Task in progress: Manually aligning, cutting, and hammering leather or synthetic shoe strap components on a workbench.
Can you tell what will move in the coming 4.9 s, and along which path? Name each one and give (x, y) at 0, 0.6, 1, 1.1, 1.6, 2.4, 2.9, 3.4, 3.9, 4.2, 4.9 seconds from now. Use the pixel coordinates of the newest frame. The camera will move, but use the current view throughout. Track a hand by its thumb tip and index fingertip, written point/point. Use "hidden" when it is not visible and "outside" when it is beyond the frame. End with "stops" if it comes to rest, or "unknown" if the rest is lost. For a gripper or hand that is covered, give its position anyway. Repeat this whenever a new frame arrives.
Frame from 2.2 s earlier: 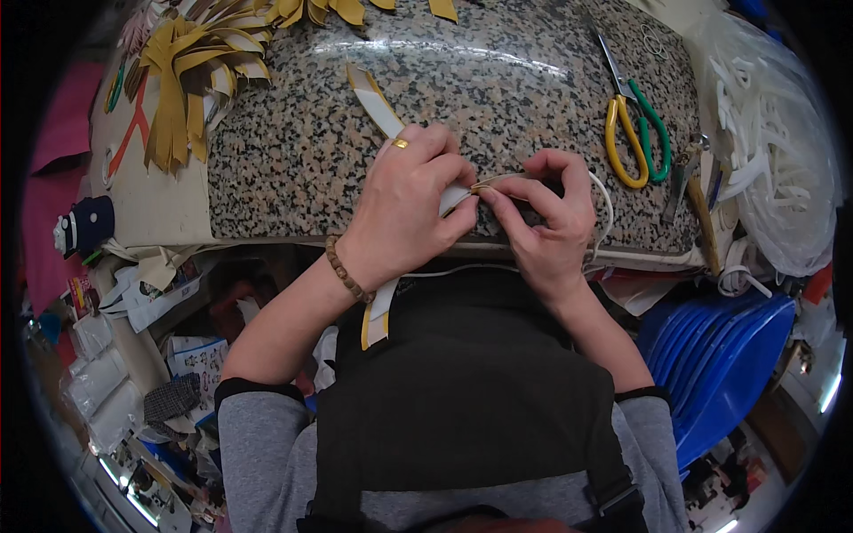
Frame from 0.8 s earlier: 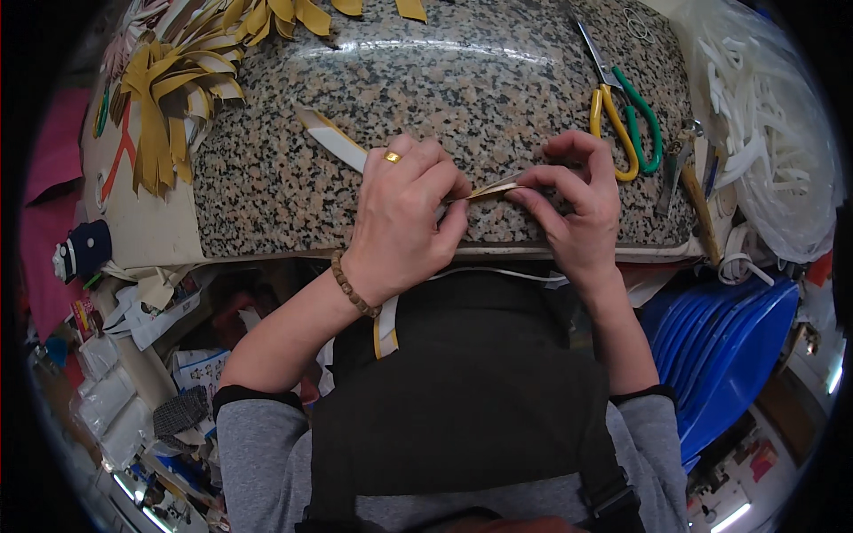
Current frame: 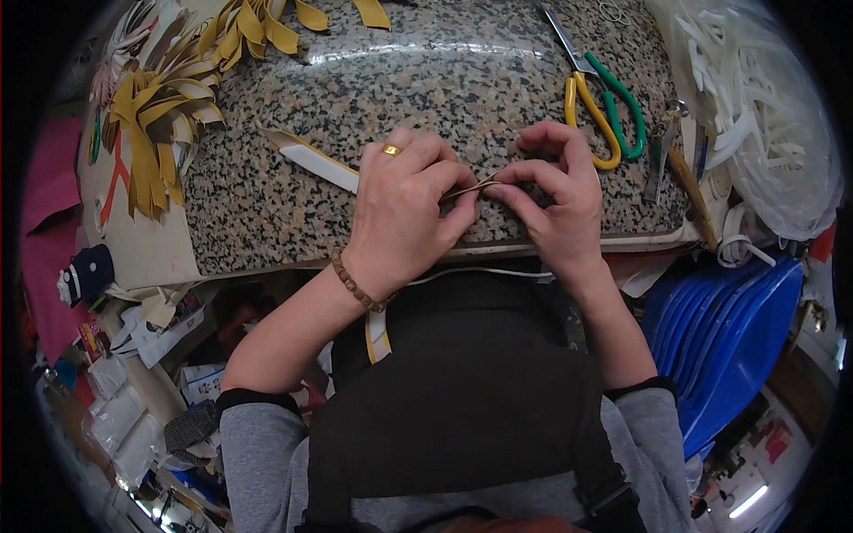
yellow Y-shaped strap with white lining: (467, 191) (477, 187) (441, 197) (444, 195) (445, 197) (436, 180) (433, 186) (431, 187) (430, 190) (430, 187) (438, 184)
wooden-handled hammer: (681, 171) (681, 171) (681, 171) (681, 171) (681, 171) (693, 150) (726, 176) (538, 199) (529, 199) (521, 198) (570, 237)
left hand: (461, 197)/(460, 191) (469, 193)/(469, 186) (426, 203)/(424, 193) (430, 201)/(427, 192) (432, 205)/(430, 198) (428, 189)/(421, 165) (423, 209)/(428, 175) (426, 207)/(428, 179) (423, 210)/(415, 193) (422, 208)/(415, 195) (431, 198)/(419, 193)
right hand: (494, 189)/(506, 175) (494, 187)/(507, 164) (484, 198)/(486, 174) (468, 198)/(464, 173) (457, 199)/(450, 171) (680, 152)/(684, 130) (710, 183)/(692, 172) (495, 199)/(469, 161) (488, 195)/(478, 171) (483, 194)/(465, 159) (535, 227)/(510, 186)

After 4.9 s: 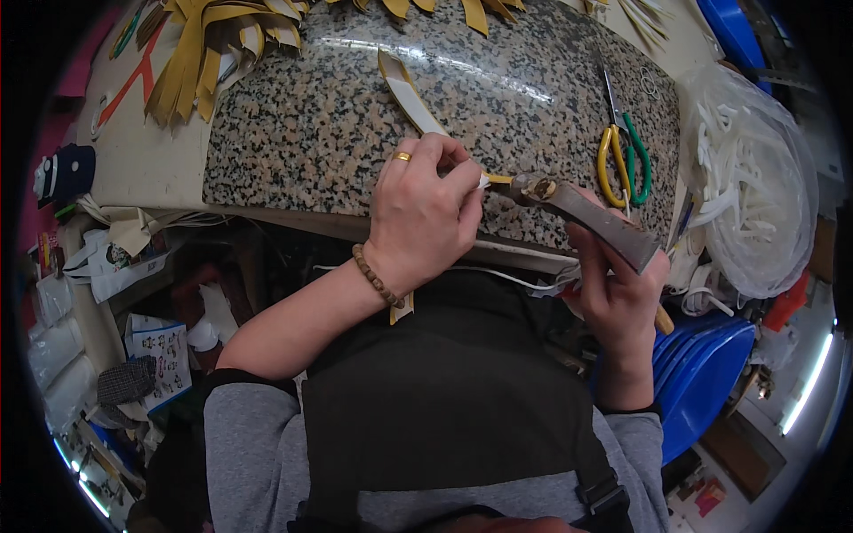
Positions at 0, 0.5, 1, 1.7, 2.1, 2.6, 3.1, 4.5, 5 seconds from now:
yellow Y-shaped strap with white lining: (485, 180) (479, 171) (476, 173) (470, 169) (467, 173) (467, 174) (483, 143) outside outside
wooden-handled hammer: (602, 243) (565, 241) (571, 229) (556, 214) (573, 219) (599, 263) (671, 226) (680, 229) (668, 227)
yellow Y-shaped strap with beige backing: hidden hidden hidden hidden hidden hidden hidden (609, 4) (504, 164)
left hand: (473, 190)/(467, 182) (468, 174)/(461, 178) (460, 185)/(450, 189) (458, 187)/(444, 192) (441, 182)/(429, 187) (434, 183)/(423, 187) (437, 129)/(444, 102) (496, 13)/outside (449, 197)/(480, 173)
right hand: (574, 230)/(571, 191) (546, 229)/(520, 174) (547, 224)/(528, 176) (531, 210)/(521, 180) (541, 211)/(541, 183) (562, 258)/(578, 220) (669, 214)/(682, 199) (680, 216)/(699, 210) (517, 181)/(517, 161)

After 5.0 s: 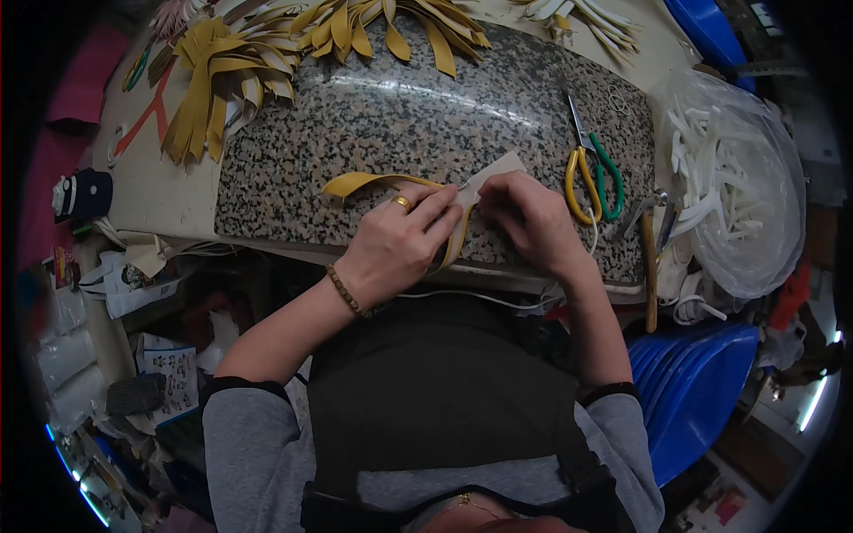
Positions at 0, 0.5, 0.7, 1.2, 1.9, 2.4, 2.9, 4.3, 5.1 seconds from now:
yellow Y-shaped strap with beige backing: (467, 195) (472, 197) (471, 196) (466, 198) (466, 166) (494, 191) stops
white V-shaped lining piece: hidden hidden hidden hidden hidden (658, 172) (592, 125) (542, 168) (510, 231)
bunch of white V-shaped lining pieces: hidden hidden hidden hidden (700, 205) (666, 155) (609, 96) (587, 111) (587, 111)
white V-shaped lining piece: hidden hidden hidden hidden hidden hidden (644, 148) (670, 215) (670, 215)
left hand: (430, 227)/(456, 204) (435, 227)/(462, 207) (425, 220)/(460, 203) (422, 207)/(458, 203) (442, 198)/(473, 168) (556, 163)/(559, 138) (601, 103)/(597, 105) (549, 140)/(555, 150) (509, 223)/(498, 232)
right hand: (491, 208)/(489, 190) (492, 214)/(486, 200) (483, 210)/(476, 194) (483, 241)/(500, 216) (710, 207)/(716, 208) (683, 172)/(697, 165) (715, 161)/(726, 156) (554, 155)/(568, 142) (560, 267)/(555, 235)

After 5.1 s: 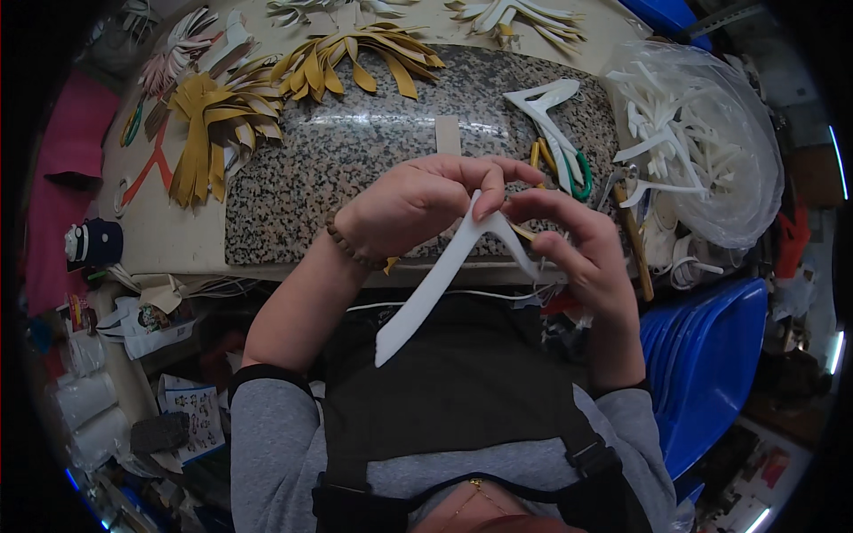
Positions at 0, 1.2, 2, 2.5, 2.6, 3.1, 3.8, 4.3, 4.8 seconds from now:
white V-shaped lining piece: (477, 217) (454, 183) (455, 180) (458, 186) (450, 178) (448, 180) (456, 173) (431, 202) (432, 203)
left hand: (472, 209)/(463, 218) (435, 199)/(435, 183) (431, 209)/(450, 181) (439, 217)/(470, 187) (444, 223)/(476, 195) (452, 236)/(496, 217) (404, 237)/(415, 185) (370, 236)/(374, 225) (370, 240)/(374, 227)
right hand: (530, 242)/(521, 216) (469, 192)/(472, 200) (474, 202)/(482, 211) (514, 239)/(517, 246) (517, 237)/(520, 247) (520, 242)/(523, 255) (483, 198)/(494, 186) (442, 206)/(435, 193) (451, 204)/(433, 196)

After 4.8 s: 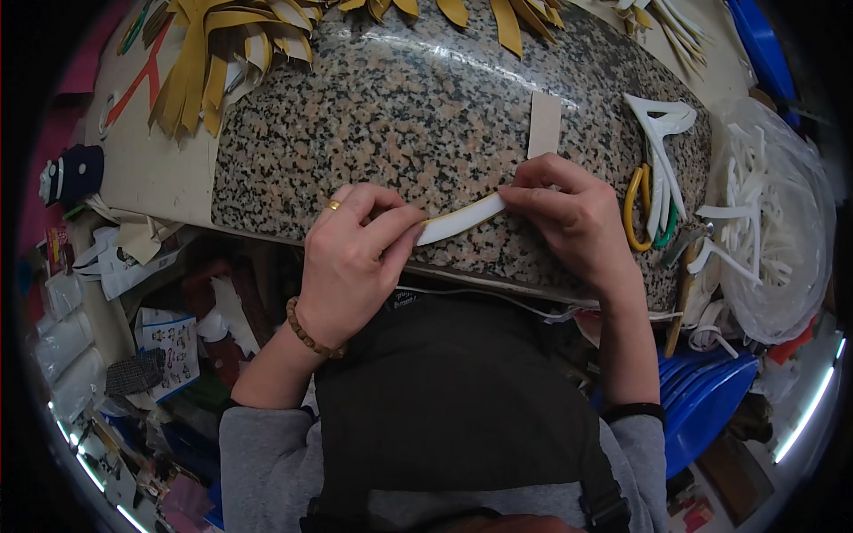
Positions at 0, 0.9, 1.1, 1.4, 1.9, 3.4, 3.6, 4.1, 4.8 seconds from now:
yellow Y-shaped strap with beige backing: (541, 151) (540, 156) (544, 163) (539, 158) (532, 168) (502, 204) (504, 202) (505, 200) (515, 201)
white V-shaped lining piece: (500, 201) (537, 176) (509, 198) (534, 182) (517, 184) (486, 202) (486, 201) (483, 195) (433, 144)
long white cord: (562, 317) (562, 317) (562, 317) (562, 317) (562, 317) (577, 332) (585, 324) (596, 307) (583, 318)
left hand: (407, 227)/(416, 213) (404, 245)/(445, 224) (427, 241)/(454, 218) (487, 229)/(513, 199) (464, 182)/(499, 182) (465, 246)/(489, 227) (470, 248)/(495, 229) (477, 243)/(505, 221) (476, 216)/(515, 203)
right hand: (520, 206)/(504, 192) (518, 237)/(482, 209) (514, 242)/(484, 208) (642, 250)/(649, 227) (656, 319)/(655, 324) (544, 210)/(540, 212) (551, 213)/(554, 213) (569, 207)/(575, 202) (642, 182)/(659, 177)

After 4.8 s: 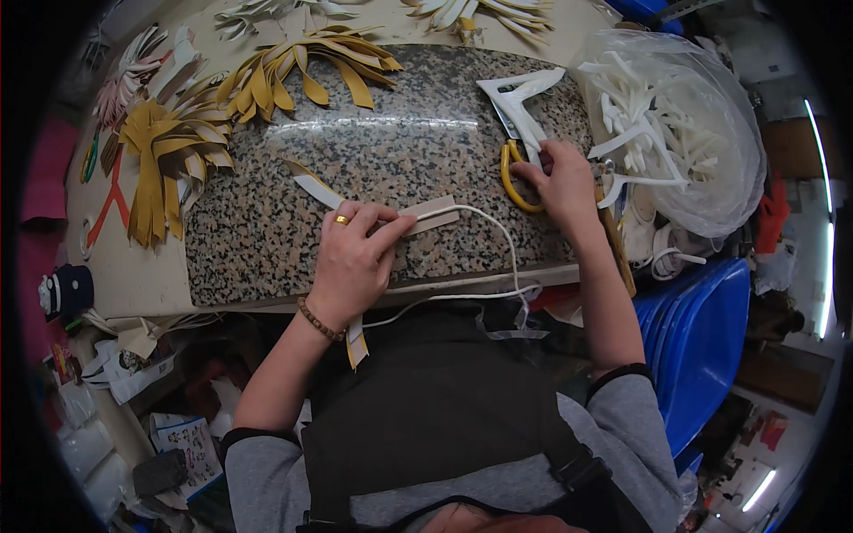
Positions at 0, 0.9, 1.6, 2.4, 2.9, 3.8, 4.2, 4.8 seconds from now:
yellow Y-shaped strap with beige backing: (409, 217) (405, 232) (408, 232) (405, 233) (402, 240) (401, 243) (403, 242) (413, 239)
white V-shaped lining piece: (333, 199) (337, 218) (343, 218) (327, 206) (326, 203) (386, 250) (386, 247) (334, 210)
bunch of white V-shaped lining pieces: (510, 101) (523, 76) stops
yellow and green scissors: (516, 144) (536, 180) (479, 276) (508, 151) stops
left hand: (386, 241)/(410, 219) (384, 249)/(397, 228) (389, 251)/(400, 225) (396, 236)/(396, 216) (395, 233)/(389, 216) (394, 251)/(392, 215) (393, 248)/(391, 219) (399, 246)/(398, 241)
right hand: (526, 157)/(543, 146) (529, 218)/(542, 197) (459, 317)/(479, 317) (522, 184)/(536, 167) (435, 255)/(419, 240) (417, 245)/(421, 234) (420, 245)/(425, 234) (444, 236)/(449, 220)

